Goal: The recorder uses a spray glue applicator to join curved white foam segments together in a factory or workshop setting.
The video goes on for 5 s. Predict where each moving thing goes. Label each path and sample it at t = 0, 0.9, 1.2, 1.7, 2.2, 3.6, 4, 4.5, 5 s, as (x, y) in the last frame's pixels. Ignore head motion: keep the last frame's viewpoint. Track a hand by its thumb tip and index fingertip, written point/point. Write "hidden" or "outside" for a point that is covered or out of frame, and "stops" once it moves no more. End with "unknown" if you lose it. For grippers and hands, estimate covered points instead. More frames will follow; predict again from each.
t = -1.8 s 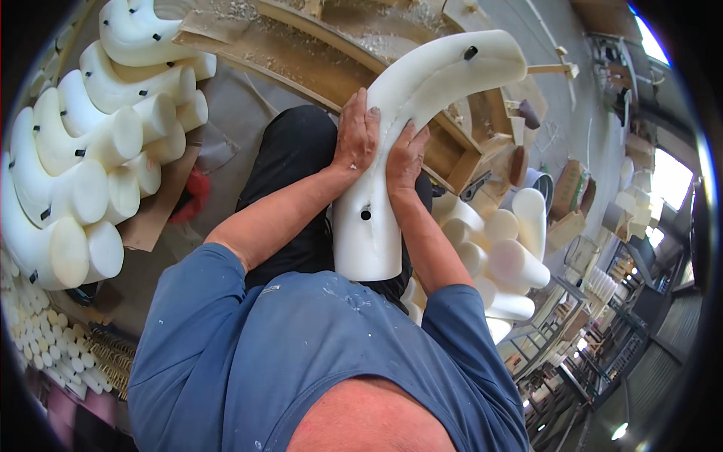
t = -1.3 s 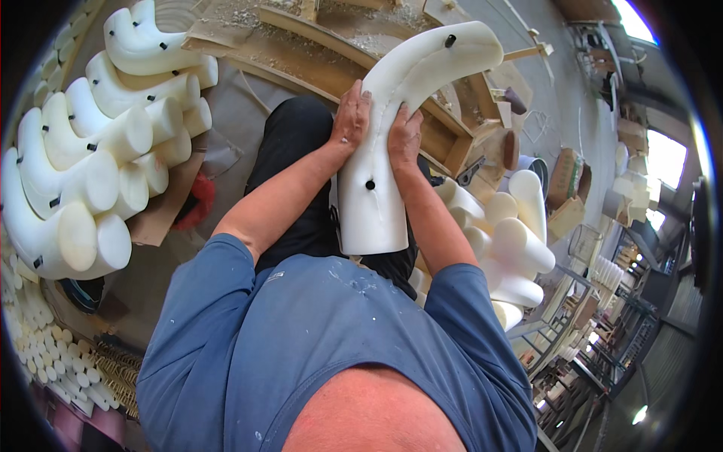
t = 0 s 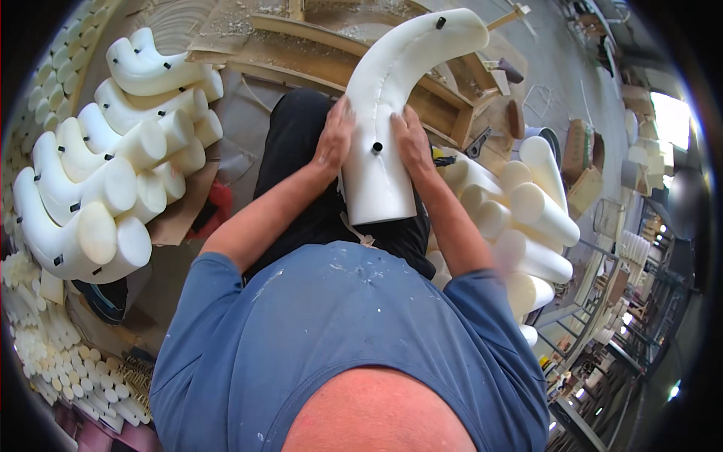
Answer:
curved white foam segment with black pegs: (378, 90) (361, 94) (255, 48) (92, 66) (122, 94) (178, 120) (142, 115) stops
left hand: (353, 119)/(345, 99) (351, 102)/(335, 107) (273, 86)/(313, 80) (109, 82)/(113, 77) (130, 111)/(134, 123) (123, 74)/(120, 78) (131, 79)/(134, 76) (129, 89)/(129, 88) (132, 83)/(132, 83)
right hand: (393, 118)/(402, 105) (404, 120)/(400, 106) (333, 106)/(342, 67) (324, 55)/(330, 44) (343, 86)/(347, 73) (336, 100)/(334, 93) (333, 100)/(329, 92) stops

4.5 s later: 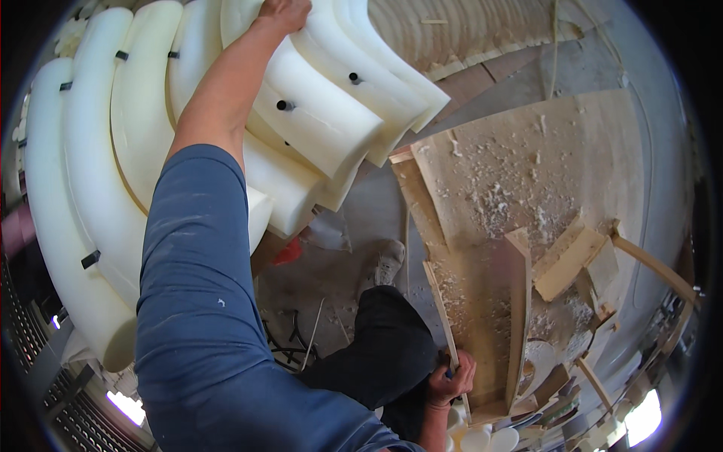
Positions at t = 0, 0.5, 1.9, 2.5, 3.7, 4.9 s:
curved white foam segment with black pegs: (285, 77) (284, 73) (259, 48) stops
straight white foam cylinder: hidden hidden hidden outside outside (415, 441)
left hand: (292, 18)/(293, 14) (300, 16)/(302, 15) (439, 376)/(457, 357) (464, 348)/(458, 323) (466, 318)/(464, 297) (383, 413)/(417, 423)
right hand: (452, 359)/(459, 351) (449, 358)/(458, 350) (447, 351)/(465, 342) outside outside outside

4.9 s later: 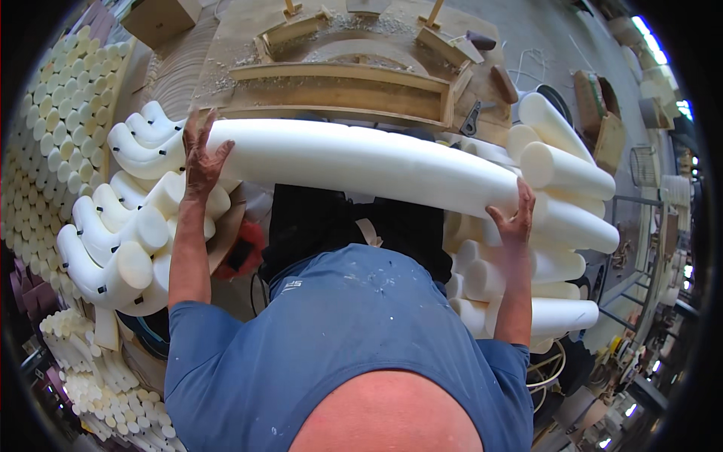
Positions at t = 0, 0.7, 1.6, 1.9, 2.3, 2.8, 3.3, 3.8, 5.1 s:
straight white foam cylinder: (361, 158) (350, 172) (362, 95) (358, 95) (345, 89) (341, 92) (343, 94) (340, 94) (318, 91)
dark utility knife: (470, 119) (470, 119) (470, 119) (470, 119) (470, 119) (470, 119) (470, 119) (470, 119) (425, 87)
left hand: (232, 142)/(213, 114) (267, 204)/(223, 179) (257, 97)/(232, 77) (260, 110)/(232, 81) (251, 95)/(235, 74) (250, 83)/(242, 77) (236, 85)/(229, 79) (234, 86)/(225, 79) (216, 103)/(229, 101)
right hand: (487, 208)/(518, 179) (466, 212)/(497, 191) (474, 122)/(492, 102) (469, 131)/(489, 106) (460, 107)/(472, 87) (442, 83)/(455, 84) (432, 86)/(448, 84) (421, 90)/(438, 81) (406, 68)/(401, 57)

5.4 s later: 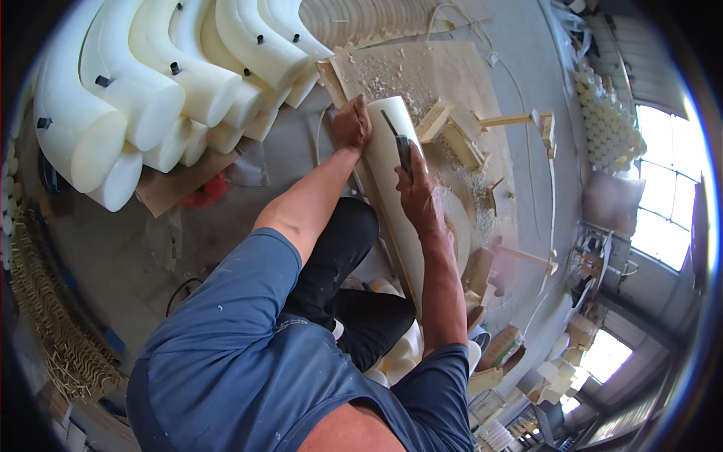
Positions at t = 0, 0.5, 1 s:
dark utility knife: (403, 153) (400, 141) (394, 117)
right hand: (400, 174)/(412, 145) (401, 165)/(407, 136) (401, 128)/(398, 123)

